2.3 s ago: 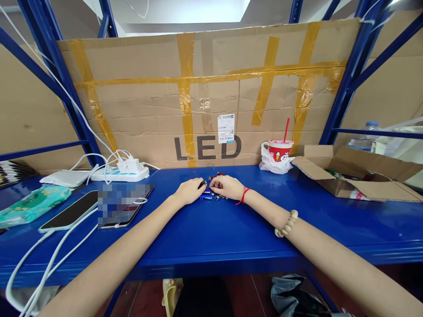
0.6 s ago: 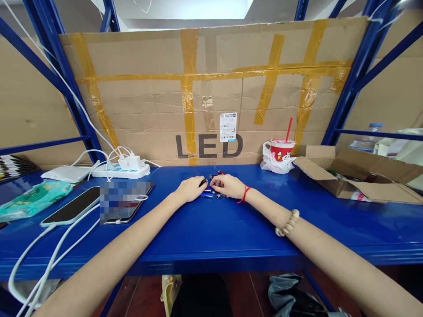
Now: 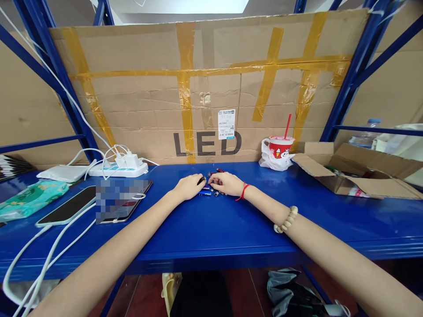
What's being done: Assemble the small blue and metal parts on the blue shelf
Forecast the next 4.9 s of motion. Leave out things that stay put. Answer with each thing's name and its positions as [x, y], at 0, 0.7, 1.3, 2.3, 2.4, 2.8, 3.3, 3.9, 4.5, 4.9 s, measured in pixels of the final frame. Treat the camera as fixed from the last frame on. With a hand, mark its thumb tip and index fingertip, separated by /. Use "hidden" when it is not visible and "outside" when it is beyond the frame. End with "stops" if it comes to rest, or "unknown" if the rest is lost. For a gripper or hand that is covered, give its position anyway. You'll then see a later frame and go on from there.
small black cylindrical part: [201, 180] [201, 180] [201, 180] [201, 180] [201, 180] [201, 181] [201, 181] [204, 172] stops
small metal clasp: hidden hidden hidden hidden hidden [210, 181] [205, 176] [206, 168] [205, 169] [203, 173]
left hand: [206, 180]/[203, 184] [206, 180]/[203, 184] [207, 180]/[203, 183] [207, 180]/[203, 183] [207, 180]/[203, 183] [207, 180]/[203, 184] [206, 180]/[206, 180] [205, 173]/[206, 175] [206, 174]/[208, 176] [207, 175]/[209, 177]
right hand: [213, 185]/[210, 185] [213, 185]/[210, 185] [212, 185]/[212, 183] [211, 181]/[212, 183] [211, 182]/[212, 184] [212, 183]/[213, 184] [205, 177]/[204, 176] [208, 169]/[207, 167] [206, 169]/[207, 170] [205, 174]/[204, 175]

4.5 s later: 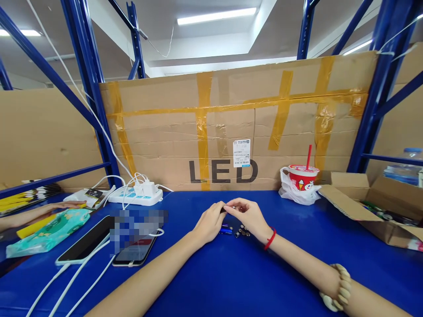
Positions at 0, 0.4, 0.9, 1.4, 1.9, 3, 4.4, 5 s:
left hand: [225, 210]/[227, 212] [226, 212]/[228, 214] [224, 213]/[223, 215] [226, 216]/[224, 219] stops
right hand: [226, 207]/[226, 206] [226, 213]/[223, 213] [231, 214]/[235, 216] [234, 214]/[244, 217] [231, 218]/[238, 220] [232, 218]/[238, 222] [232, 224]/[235, 224] [230, 220]/[236, 224]

